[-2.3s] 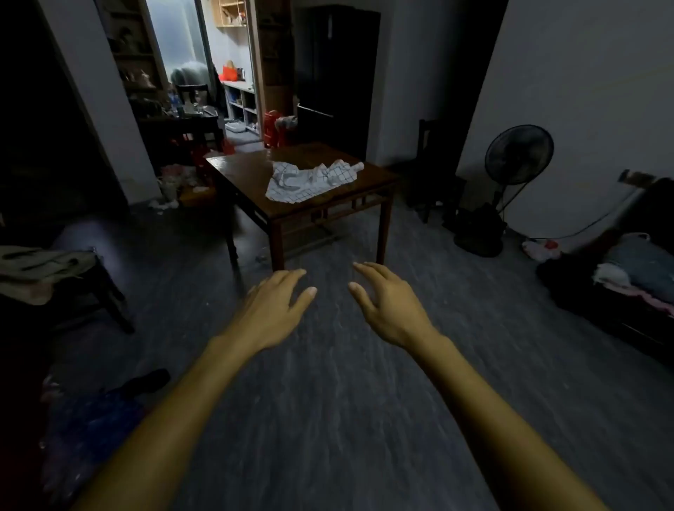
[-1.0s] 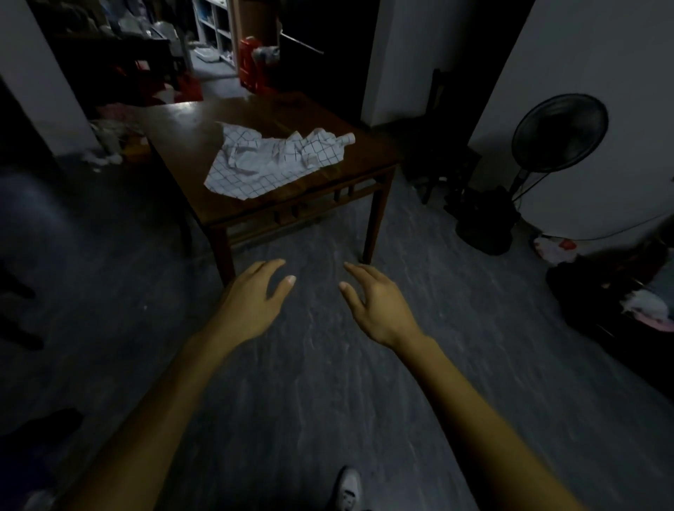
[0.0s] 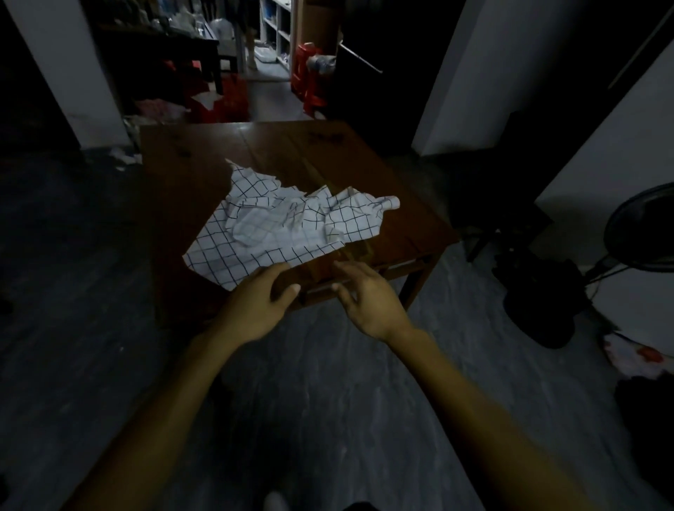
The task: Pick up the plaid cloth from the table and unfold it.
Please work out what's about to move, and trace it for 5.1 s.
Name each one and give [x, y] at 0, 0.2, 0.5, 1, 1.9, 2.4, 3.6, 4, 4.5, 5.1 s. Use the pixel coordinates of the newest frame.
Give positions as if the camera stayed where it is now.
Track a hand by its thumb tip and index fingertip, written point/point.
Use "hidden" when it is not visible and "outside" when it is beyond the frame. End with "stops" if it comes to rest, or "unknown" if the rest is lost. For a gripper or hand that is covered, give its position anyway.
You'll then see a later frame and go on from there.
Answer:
white plaid cloth: [353, 215] [353, 215] [353, 215] [353, 215] [342, 184] [347, 163] [356, 154] [380, 161] [386, 159] [380, 117]
left hand: [297, 283]/[293, 262] [291, 258]/[286, 240] [298, 231]/[293, 217] [310, 210]/[301, 203] [327, 143]/[329, 136] [320, 83]/[314, 88] [355, 76]/[348, 72] [407, 105]/[387, 116] [380, 87]/[399, 71] [358, 59]/[358, 59]
right hand: [335, 284]/[337, 260] [323, 253]/[324, 233] [330, 229]/[327, 214] [331, 229]/[329, 212] [340, 128]/[338, 138] [371, 74]/[370, 85] [389, 102]/[385, 101] [395, 96]/[392, 106] [391, 96]/[382, 88] [409, 64]/[414, 68]

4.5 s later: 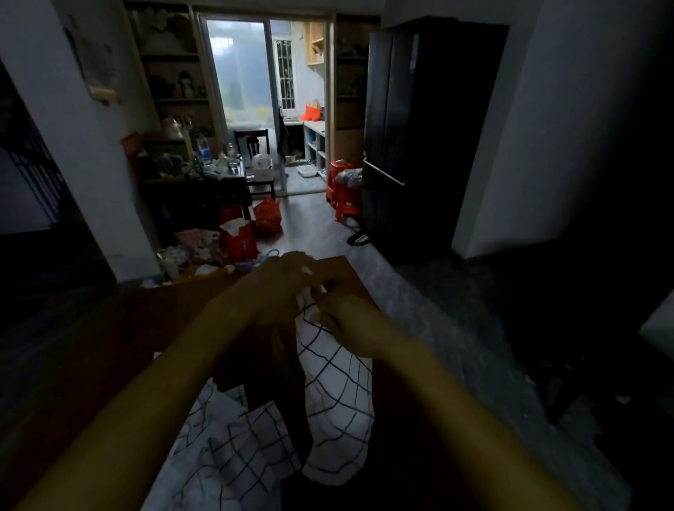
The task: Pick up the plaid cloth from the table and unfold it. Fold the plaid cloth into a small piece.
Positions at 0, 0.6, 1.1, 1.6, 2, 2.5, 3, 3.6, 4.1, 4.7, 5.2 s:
white plaid cloth: [335, 395] [325, 319] [345, 374] [360, 425] [364, 424] [386, 413] [372, 421] [367, 404] [365, 395] [365, 399] [360, 401]
left hand: [297, 303]/[328, 276] [256, 268]/[252, 271] [288, 372]/[286, 382] [314, 484]/[314, 464] [314, 428]/[309, 421] [338, 465]/[329, 463] [330, 473]/[324, 461] [319, 378]/[313, 376] [323, 389]/[312, 385] [313, 429]/[310, 436] [293, 439]/[290, 449]
right hand: [318, 316]/[308, 298] [348, 261]/[358, 265] [395, 365]/[391, 358] [424, 474]/[419, 472] [420, 431]/[419, 428] [455, 454]/[444, 443] [435, 449]/[435, 446] [396, 378]/[404, 385] [370, 423]/[374, 401] [383, 456]/[374, 418] [396, 442]/[379, 410]

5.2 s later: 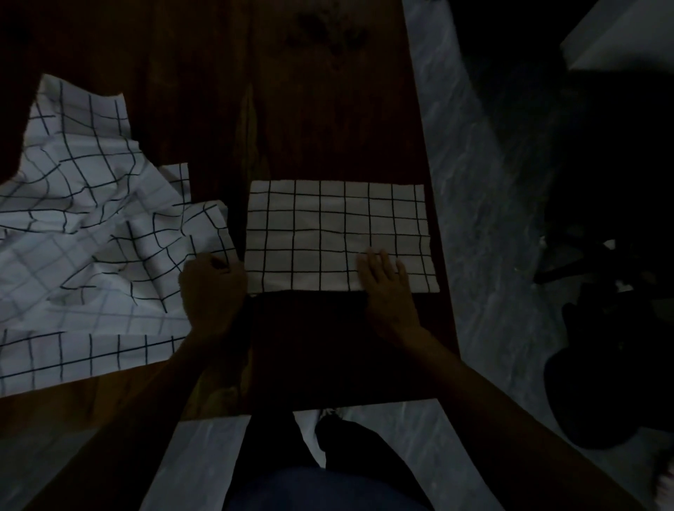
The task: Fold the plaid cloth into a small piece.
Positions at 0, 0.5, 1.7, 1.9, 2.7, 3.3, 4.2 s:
left hand: [232, 260]/[227, 270] [310, 308]/[294, 269] [322, 265]/[307, 236] [320, 266]/[304, 241] [339, 262]/[320, 229] [335, 262]/[321, 226] [323, 311]/[326, 297]
right hand: [368, 293]/[361, 252] [337, 282]/[345, 249] [330, 260]/[334, 232] [330, 259]/[332, 231] [324, 262]/[330, 234] [330, 263]/[334, 237] [358, 311]/[357, 297]

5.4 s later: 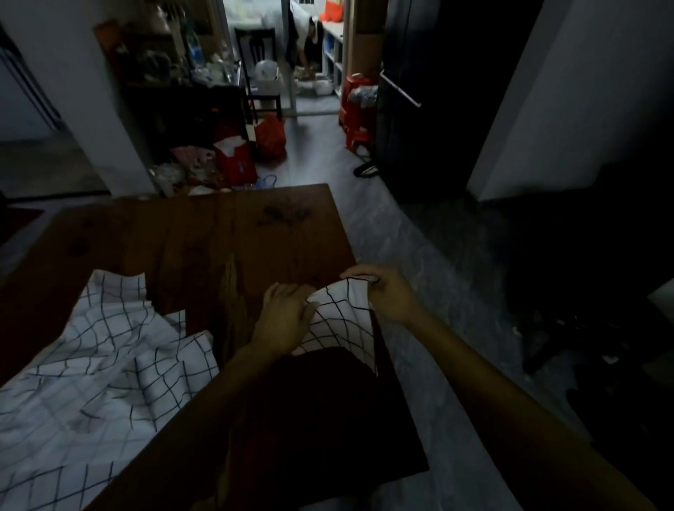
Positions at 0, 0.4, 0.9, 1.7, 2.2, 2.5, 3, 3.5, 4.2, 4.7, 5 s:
white plaid cloth: [339, 318] [353, 309] [343, 319] [332, 298] [347, 301] [354, 300] [356, 299] [357, 304] [351, 313] [339, 314] [353, 303]
left hand: [316, 299]/[315, 294] [324, 296]/[315, 301] [333, 282]/[321, 297] [296, 252]/[303, 253] [308, 258]/[311, 257] [314, 262]/[318, 255] [320, 259]/[326, 252] [325, 260]/[331, 256] [326, 267]/[331, 278] [307, 271]/[311, 271] [300, 282]/[301, 280]
right hand: [358, 288]/[342, 274] [375, 256]/[371, 275] [359, 261]/[351, 258] [370, 273]/[369, 272] [378, 268]/[378, 273] [382, 267]/[383, 269] [388, 262]/[393, 269] [389, 264]/[393, 269] [333, 255]/[329, 252] [341, 239]/[337, 239] [370, 231]/[368, 230]

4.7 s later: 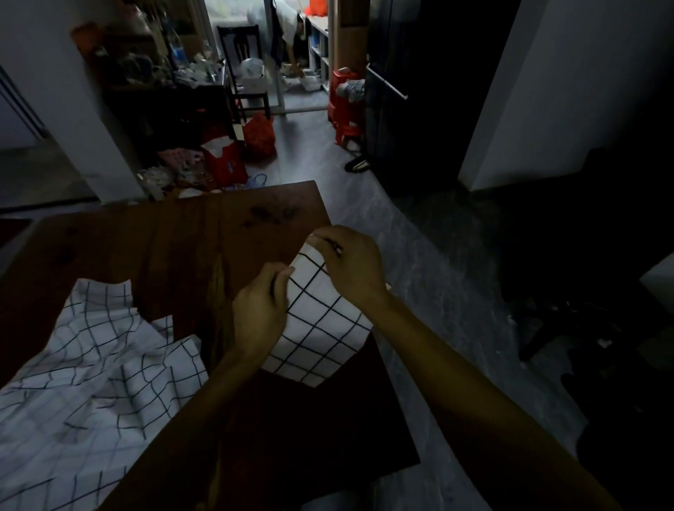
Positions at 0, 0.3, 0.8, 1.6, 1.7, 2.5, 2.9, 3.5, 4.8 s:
white plaid cloth: [319, 314] [333, 302] [341, 297] [346, 291] [349, 289] [364, 284] [367, 287] [347, 295] [356, 289]
left hand: [284, 271]/[289, 271] [278, 283]/[280, 281] [296, 260]/[295, 246] [299, 289]/[306, 283] [297, 295]/[304, 290] [339, 272]/[318, 235] [344, 279]/[336, 259] [314, 271]/[338, 257] [329, 266]/[318, 281]
right hand: [317, 238]/[314, 238] [347, 228]/[345, 227] [345, 230]/[340, 231] [358, 225]/[355, 216] [364, 224]/[361, 214] [365, 227]/[362, 220] [365, 234]/[362, 219] [379, 227]/[356, 260] [385, 253]/[377, 262]

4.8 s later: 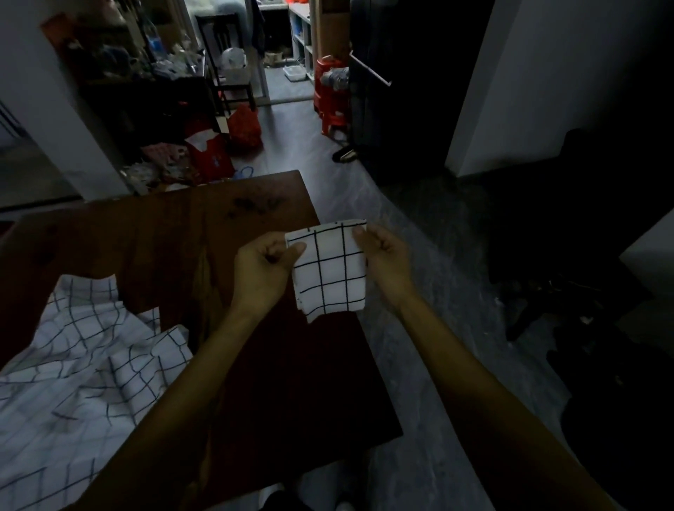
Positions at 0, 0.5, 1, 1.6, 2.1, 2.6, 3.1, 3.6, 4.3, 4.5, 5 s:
white plaid cloth: [330, 269] [324, 271] [329, 291] [309, 289] [303, 279] [299, 257] [324, 268] [327, 274] [286, 262] [287, 255] [380, 235]
left hand: [303, 247]/[290, 261] [290, 241]/[287, 261] [324, 244]/[330, 241] [282, 215]/[285, 219] [267, 211]/[271, 217] [301, 219]/[305, 222] [303, 252]/[298, 243] [300, 268]/[298, 285] [252, 254]/[255, 257] [249, 247]/[251, 244] [345, 228]/[345, 230]
right hand: [358, 233]/[351, 242] [355, 236]/[347, 235] [324, 249]/[328, 264] [324, 254]/[319, 257] [341, 266]/[339, 271] [334, 246]/[335, 241] [346, 234]/[349, 252] [350, 236]/[346, 254] [309, 250]/[323, 267] [312, 242]/[316, 254] [409, 227]/[422, 248]

